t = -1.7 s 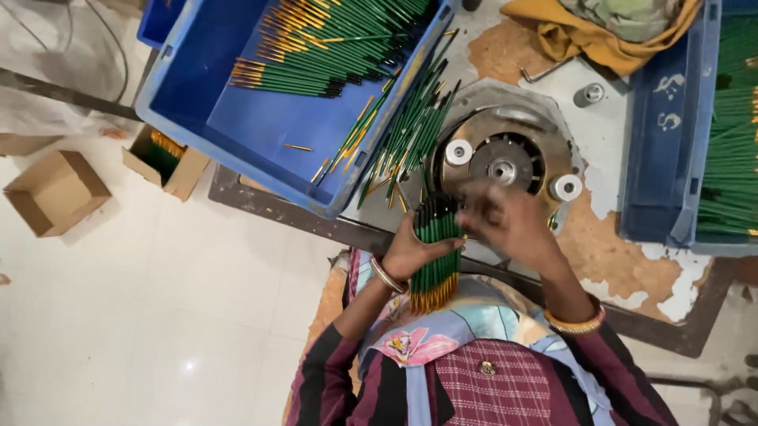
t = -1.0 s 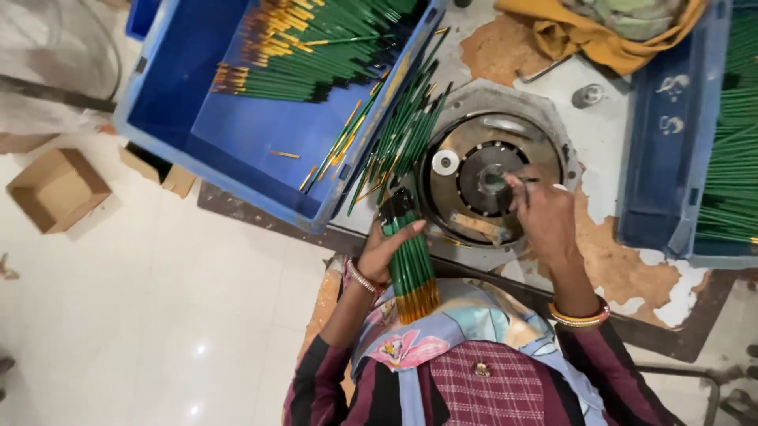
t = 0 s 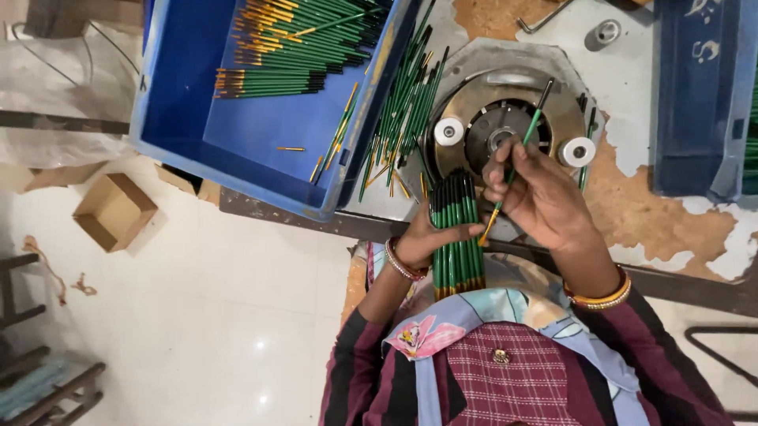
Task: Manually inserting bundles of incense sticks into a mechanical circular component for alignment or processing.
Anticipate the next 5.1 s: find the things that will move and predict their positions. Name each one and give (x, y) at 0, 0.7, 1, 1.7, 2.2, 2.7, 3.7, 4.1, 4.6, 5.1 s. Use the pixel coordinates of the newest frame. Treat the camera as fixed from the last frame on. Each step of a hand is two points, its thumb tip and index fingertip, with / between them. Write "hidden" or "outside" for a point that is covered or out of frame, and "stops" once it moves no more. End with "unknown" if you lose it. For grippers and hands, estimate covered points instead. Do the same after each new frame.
large bundle of green gold-tipped brushes: (456, 237) (392, 235) (404, 234) (416, 232) (424, 230) (429, 212) (420, 228) (415, 215) (407, 228) (418, 241)
single green gold-tipped brush: (516, 162) (435, 82) hidden hidden hidden hidden hidden hidden hidden hidden
small bunch of green gold-tipped brushes: hidden hidden hidden (524, 133) (516, 149) (463, 203) (515, 142) (483, 198) (526, 141) (520, 158)
left hand: (476, 232)/(480, 196) (398, 217)/(392, 200) (428, 227)/(418, 202) (417, 205)/(412, 184) (449, 226)/(438, 192) (454, 218)/(439, 175) (426, 207)/(422, 182) (439, 220)/(432, 187) (410, 198)/(412, 191) (436, 226)/(425, 199)
right hand: (525, 149)/(506, 159) (436, 117)/(446, 106) (438, 202)/(443, 199) (507, 135)/(507, 130) (498, 146)/(497, 146) (474, 201)/(475, 176) (513, 141)/(507, 132) (508, 204)/(498, 176) (525, 149)/(527, 129) (510, 155)/(516, 144)

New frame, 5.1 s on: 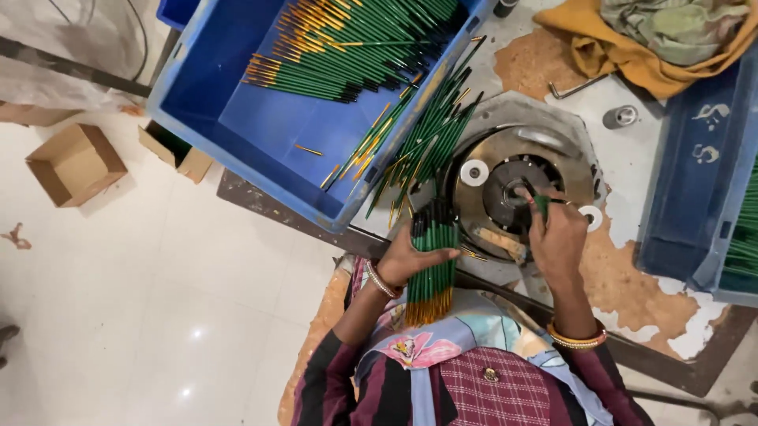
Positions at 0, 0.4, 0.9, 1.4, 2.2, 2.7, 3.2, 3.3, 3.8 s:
large bundle of green gold-tipped brushes: (432, 263) (439, 252) (422, 253) (428, 252) (419, 253) (414, 247) (431, 254) (417, 236) (417, 253)
small bunch of green gold-tipped brushes: (540, 205) (491, 231) (566, 200) (542, 198) (619, 224) (544, 187) (517, 233) (639, 190) (544, 193)
left hand: (453, 252)/(446, 224) (464, 256)/(461, 225) (423, 217)/(426, 219) (445, 236)/(440, 215) (426, 225)/(422, 214) (425, 228)/(422, 219) (458, 248)/(452, 216) (439, 227)/(434, 213) (427, 230)/(425, 218)
right hand: (531, 200)/(539, 191) (484, 255)/(479, 239) (567, 213)/(573, 206) (537, 197)/(541, 188) (590, 215)/(594, 213) (539, 194)/(538, 174) (529, 227)/(527, 216) (582, 207)/(583, 208) (540, 199)/(552, 174)

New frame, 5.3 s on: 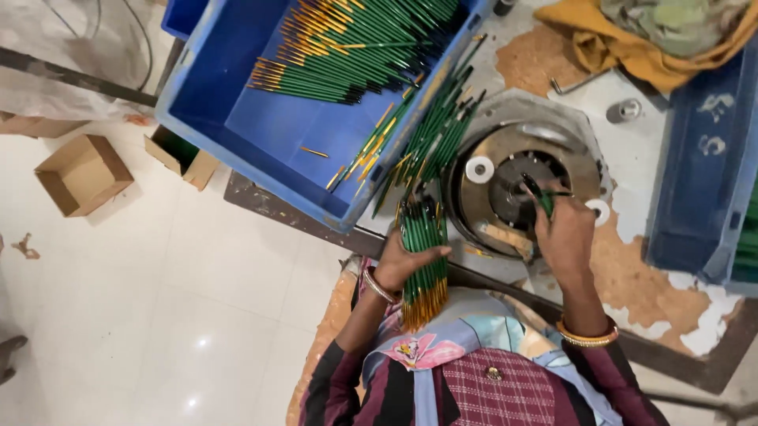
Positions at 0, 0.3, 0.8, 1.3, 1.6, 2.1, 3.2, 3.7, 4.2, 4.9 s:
large bundle of green gold-tipped brushes: (423, 260) (444, 249) (424, 263) (425, 263) (440, 258) (431, 260) stops
small bunch of green gold-tipped brushes: (544, 200) (484, 243) (548, 197) (543, 202) (536, 229) (552, 203) (563, 208) (539, 201) (569, 237) (538, 199)
left hand: (443, 250)/(438, 238) (469, 256)/(464, 226) (432, 233)/(431, 221) (442, 248)/(435, 228) (468, 257)/(458, 239) (437, 233)/(437, 226) (435, 231)/(433, 227) (451, 245)/(444, 234) (460, 251)/(460, 238) (438, 243)/(438, 228)
right hand: (542, 209)/(549, 199) (492, 250)/(500, 232) (548, 207)/(558, 185) (540, 211)/(546, 192) (522, 230)/(524, 209) (559, 215)/(566, 197) (556, 212)/(568, 209) (534, 213)/(539, 200) (529, 240)/(542, 237) (532, 207)/(536, 189)

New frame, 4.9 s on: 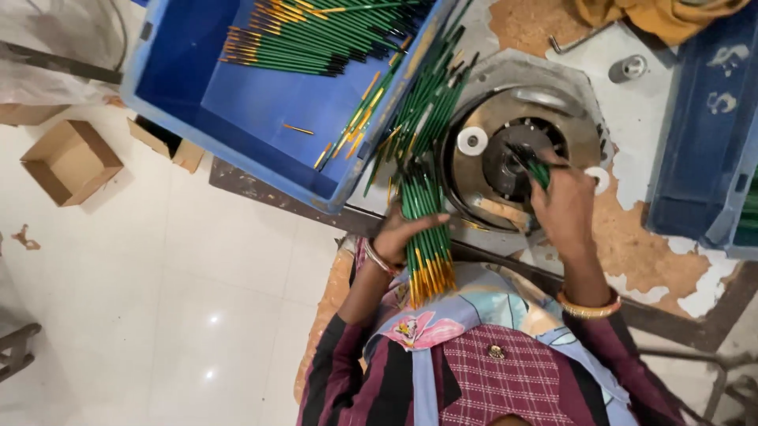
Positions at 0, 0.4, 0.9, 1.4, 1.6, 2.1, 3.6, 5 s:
small bunch of green gold-tipped brushes: (538, 172) (530, 218) (556, 178) (542, 176) (592, 164) (671, 209) (541, 171) (541, 174)
left hand: (435, 222)/(434, 205) (464, 238)/(457, 222) (431, 214)/(431, 207) (439, 224)/(433, 205) (455, 238)/(451, 224) (437, 212)/(433, 197) (430, 217)/(425, 203) (435, 214)/(427, 205)
right hand: (532, 179)/(536, 160) (515, 211)/(514, 190) (564, 190)/(572, 181) (535, 184)/(540, 164) (554, 163)/(558, 156) (621, 180)/(633, 181) (535, 181)/(547, 153) (538, 185)/(548, 162)

